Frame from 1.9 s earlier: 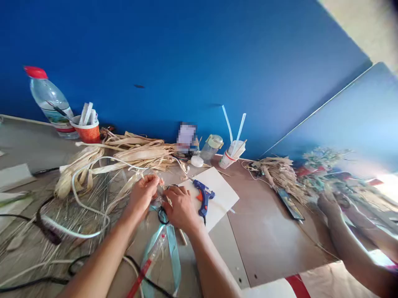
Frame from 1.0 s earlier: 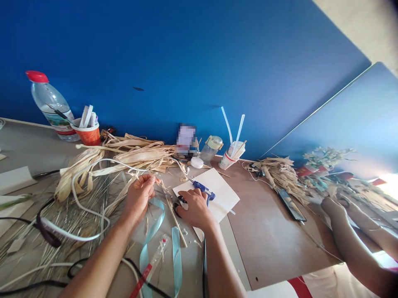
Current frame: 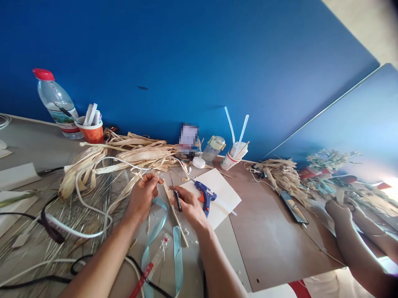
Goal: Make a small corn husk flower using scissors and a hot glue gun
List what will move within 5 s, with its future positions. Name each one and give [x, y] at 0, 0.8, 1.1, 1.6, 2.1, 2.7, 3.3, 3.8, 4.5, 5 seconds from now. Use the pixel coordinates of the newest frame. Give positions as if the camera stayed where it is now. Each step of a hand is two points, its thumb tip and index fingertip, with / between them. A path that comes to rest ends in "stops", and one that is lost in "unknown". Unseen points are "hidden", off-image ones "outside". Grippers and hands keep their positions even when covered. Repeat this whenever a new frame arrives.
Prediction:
black-handled scissors: [176, 196] [167, 194] [168, 194] [167, 194] [178, 189] [176, 200] stops
small corn husk flower: [160, 180] [159, 180] [159, 180] [159, 180] [160, 180] [164, 181] [165, 182] [157, 180] [164, 183] [170, 185]
left hand: [161, 176]/[158, 180] [162, 177]/[156, 180] [162, 177]/[157, 179] [162, 177]/[156, 180] [163, 177]/[157, 180] [166, 179]/[161, 180] [166, 178]/[164, 181] [170, 182]/[168, 187] [176, 189]/[176, 187] [174, 190]/[179, 189]
right hand: [170, 199]/[166, 191] [164, 206]/[164, 203] [166, 205]/[162, 200] [166, 205]/[161, 199] [175, 197]/[178, 186] [169, 204]/[170, 198] [167, 204]/[169, 197] [167, 202]/[167, 199] [181, 188]/[180, 192] [183, 193]/[181, 199]

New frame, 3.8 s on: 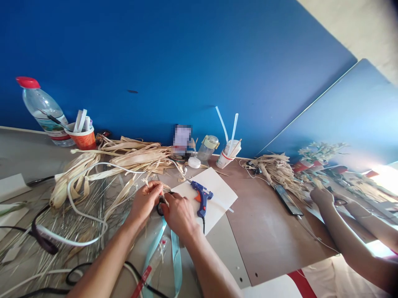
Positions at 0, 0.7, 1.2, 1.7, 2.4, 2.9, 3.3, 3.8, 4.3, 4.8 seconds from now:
small corn husk flower: [151, 183] [158, 185] [165, 187] [175, 191] [167, 187] [166, 185] [170, 188] [173, 193] [174, 190] [173, 194]
left hand: [165, 184]/[163, 189] [171, 190]/[171, 189] [169, 191]/[174, 191] [176, 194]/[179, 198] [169, 189]/[169, 187] [167, 186]/[166, 186] [172, 192]/[172, 191] [176, 195]/[175, 196] [173, 194]/[175, 196] [175, 198]/[176, 195]
right hand: [163, 204]/[164, 201] [176, 189]/[175, 193] [177, 194]/[176, 200] [191, 185]/[191, 191] [179, 196]/[181, 201] [180, 193]/[172, 194] [184, 191]/[175, 192] [185, 193]/[175, 192] [184, 192]/[173, 194] [183, 193]/[171, 195]

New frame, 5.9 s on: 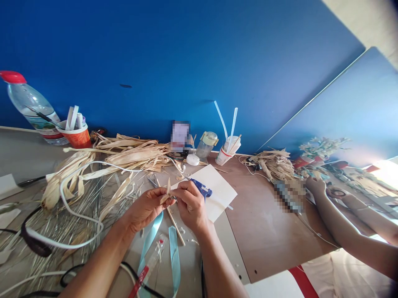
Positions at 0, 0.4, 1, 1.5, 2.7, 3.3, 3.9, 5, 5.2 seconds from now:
blue hot glue gun: [201, 188] [201, 188] [201, 193] [200, 196] [192, 179] [185, 188] [184, 189] [184, 190] [193, 185]
small corn husk flower: [168, 192] [165, 193] [152, 182] [152, 183] [152, 181] stops
left hand: [171, 196]/[171, 192] [168, 190]/[168, 193] [153, 180]/[152, 181] [153, 181]/[152, 184] [152, 181]/[153, 185] [153, 181]/[153, 183] [155, 181]/[155, 183] [154, 181]/[151, 181] [152, 180]/[150, 182]
right hand: [179, 193]/[167, 195] [184, 187]/[183, 176] [187, 185]/[186, 182] [199, 198]/[205, 204] [196, 188]/[183, 184] [181, 199]/[181, 196] [180, 200]/[182, 194] [178, 201]/[180, 194] [185, 196]/[184, 189]

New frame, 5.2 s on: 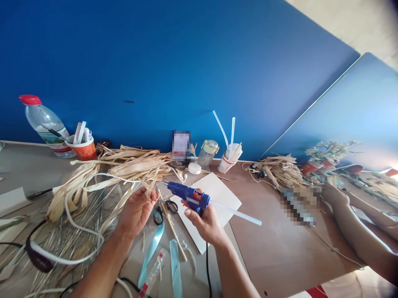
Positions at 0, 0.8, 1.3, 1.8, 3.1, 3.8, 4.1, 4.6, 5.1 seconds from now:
blue hot glue gun: [191, 198] [210, 204] [203, 210] stops
small corn husk flower: [152, 190] [152, 192] [151, 192] [155, 194] [164, 200] stops
left hand: [152, 191]/[150, 193] [154, 195]/[155, 197] [155, 195]/[155, 198] [160, 196]/[156, 197] [164, 201]/[164, 200] [164, 201]/[165, 202] [165, 201]/[166, 204] stops
right hand: [185, 208]/[184, 201] [210, 199]/[204, 213] [200, 205]/[208, 225] [179, 195]/[173, 195] [170, 196]/[166, 204] [173, 199]/[169, 200] [170, 196]/[168, 202] [173, 193]/[173, 203] [167, 201]/[170, 200]

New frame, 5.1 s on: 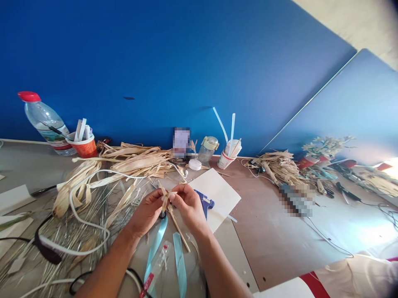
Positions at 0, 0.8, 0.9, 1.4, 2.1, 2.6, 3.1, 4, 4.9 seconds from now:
small corn husk flower: [166, 197] [166, 196] [166, 196] [167, 199] [167, 198] [165, 199] [159, 187] [153, 183] [154, 182]
left hand: [169, 195]/[168, 200] [168, 196]/[169, 198] [169, 196]/[169, 199] [169, 198]/[169, 200] [170, 196]/[170, 200] [168, 197]/[170, 197] [161, 192]/[159, 191] [154, 186]/[154, 191] [157, 187]/[155, 188]
right hand: [171, 194]/[173, 194] [178, 193]/[179, 193] [177, 193]/[177, 197] [177, 190]/[178, 198] [174, 191]/[175, 199] [173, 194]/[172, 199] [183, 186]/[180, 187] [173, 203]/[171, 206] [174, 196]/[175, 201]

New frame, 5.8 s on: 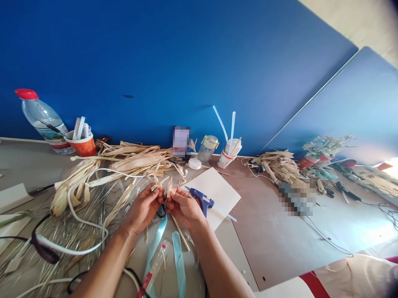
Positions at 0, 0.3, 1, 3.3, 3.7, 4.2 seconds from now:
short corn husk strip: [170, 187] [169, 187] [170, 187] [173, 190] [174, 191] [184, 182]
left hand: [161, 189]/[160, 190] [162, 191]/[161, 189] [171, 194]/[170, 192] [168, 190]/[165, 200] [172, 190]/[166, 200] [169, 190]/[169, 196]
right hand: [171, 191]/[172, 195] [170, 191]/[171, 195] [170, 189]/[172, 193] [175, 189]/[175, 193] [177, 186]/[179, 194] [182, 183]/[182, 191]

